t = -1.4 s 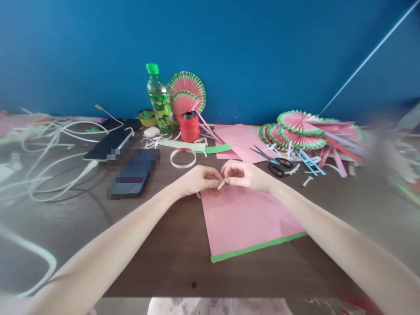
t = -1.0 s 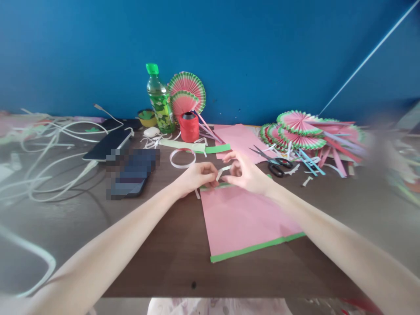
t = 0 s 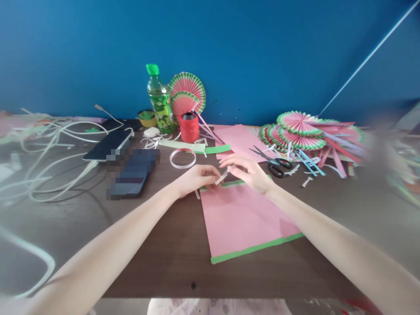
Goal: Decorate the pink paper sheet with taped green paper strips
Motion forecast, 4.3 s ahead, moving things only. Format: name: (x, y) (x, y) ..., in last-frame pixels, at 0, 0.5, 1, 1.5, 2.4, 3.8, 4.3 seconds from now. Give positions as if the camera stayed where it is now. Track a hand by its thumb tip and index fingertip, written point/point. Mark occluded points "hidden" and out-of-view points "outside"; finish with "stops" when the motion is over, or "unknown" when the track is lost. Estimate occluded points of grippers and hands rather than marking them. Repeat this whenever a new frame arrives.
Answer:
right hand: (228, 169)/(222, 170) (226, 177)/(228, 185) (225, 182)/(228, 186) (227, 180)/(230, 185) (229, 181)/(234, 188) (228, 180)/(224, 184) (227, 181)/(222, 186)

